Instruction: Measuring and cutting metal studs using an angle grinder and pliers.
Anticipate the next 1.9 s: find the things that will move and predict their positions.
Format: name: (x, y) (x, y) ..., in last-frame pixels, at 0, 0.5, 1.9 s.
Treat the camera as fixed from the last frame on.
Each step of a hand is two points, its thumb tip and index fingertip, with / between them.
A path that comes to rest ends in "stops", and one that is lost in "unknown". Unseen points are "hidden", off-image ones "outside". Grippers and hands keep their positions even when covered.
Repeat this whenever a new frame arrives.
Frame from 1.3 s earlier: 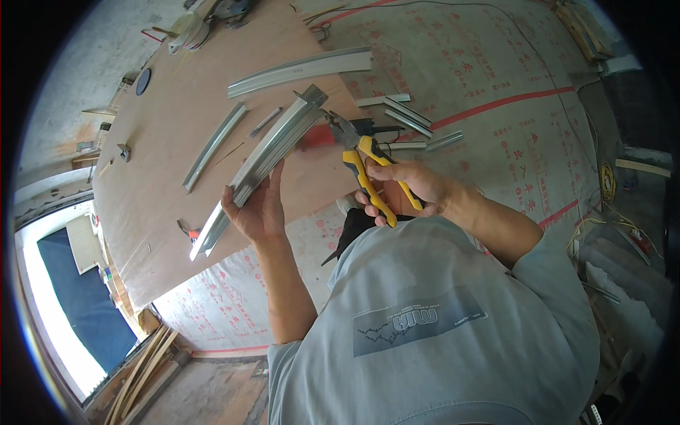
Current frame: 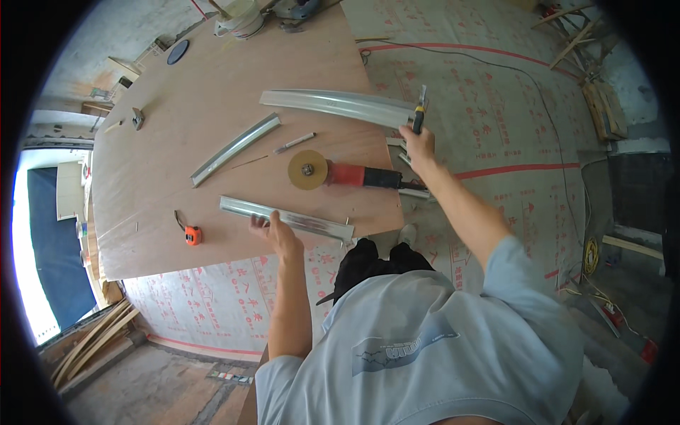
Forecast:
yellow-handled pliers: (420, 112) (396, 126) (564, 163)
long wide metal stud: (338, 107) (327, 112) (417, 141)
left hand: (280, 205)/(264, 211) (344, 110)/(325, 124) (322, 185)/(317, 169)
right hand: (400, 125)/(404, 127) (385, 149)/(390, 147) (551, 182)/(542, 159)

